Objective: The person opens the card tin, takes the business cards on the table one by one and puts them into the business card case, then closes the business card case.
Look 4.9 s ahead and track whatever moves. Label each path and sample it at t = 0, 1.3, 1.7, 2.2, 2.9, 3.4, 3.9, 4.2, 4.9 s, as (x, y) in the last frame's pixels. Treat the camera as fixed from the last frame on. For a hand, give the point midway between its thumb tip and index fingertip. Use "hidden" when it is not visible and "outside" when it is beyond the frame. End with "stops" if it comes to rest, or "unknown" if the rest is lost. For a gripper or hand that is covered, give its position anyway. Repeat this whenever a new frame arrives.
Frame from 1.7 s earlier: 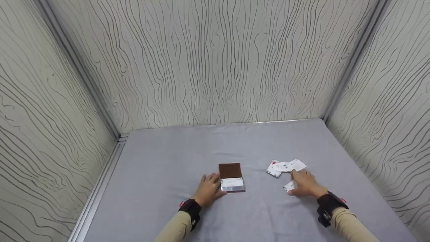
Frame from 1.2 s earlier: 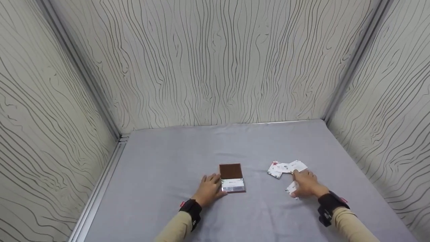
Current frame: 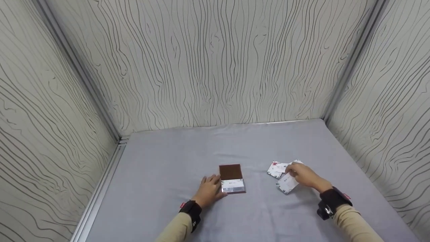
white business card with dark leaf pattern: (288, 183) (245, 174) (235, 178) (232, 182) stops
right hand: (294, 179) (255, 176) (247, 179) (243, 183) (240, 186) (240, 189) (251, 185) (266, 181) (294, 172)

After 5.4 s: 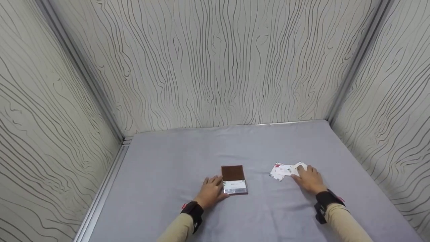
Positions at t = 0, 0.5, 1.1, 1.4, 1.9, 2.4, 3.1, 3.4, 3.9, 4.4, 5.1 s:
white business card with dark leaf pattern: (300, 167) (298, 168) (300, 170) (301, 172) (302, 172) (301, 174) (297, 173) (288, 173) (273, 174) (252, 176) (236, 180)
right hand: (300, 178) (303, 176) (304, 177) (305, 178) (307, 178) (310, 171) (303, 169) (295, 169) (281, 171) (262, 175) (247, 180)

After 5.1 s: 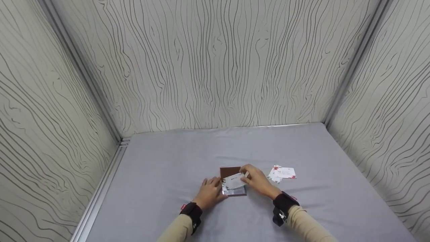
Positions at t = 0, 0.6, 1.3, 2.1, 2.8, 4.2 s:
right hand: (245, 181) (242, 183) (243, 190) (245, 187) (261, 185) (291, 181)

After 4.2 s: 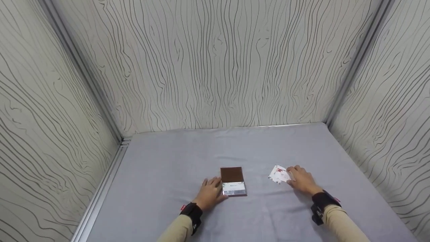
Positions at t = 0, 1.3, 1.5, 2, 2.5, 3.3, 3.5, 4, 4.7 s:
white business card with red flowers: (284, 174) (283, 176) (282, 176) (268, 176) (252, 180) (236, 182) (234, 183) (233, 184) (232, 187)
right hand: (292, 182) (293, 179) (290, 178) (276, 179) (261, 181) (245, 184) (245, 184) (242, 190) (241, 193)

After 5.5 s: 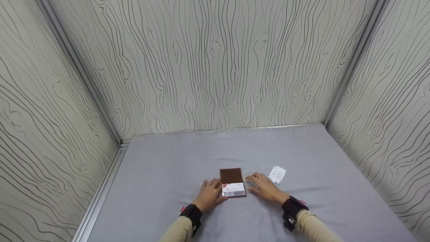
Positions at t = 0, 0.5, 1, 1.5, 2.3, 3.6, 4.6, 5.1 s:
white business card with dark leaf pattern: (277, 175) (277, 175) (276, 174) (278, 178) (279, 177) (260, 173) (236, 179) (232, 183)
right hand: (252, 189) (272, 183) (282, 182) (283, 183) (286, 177) (267, 170) (247, 177) (243, 183)

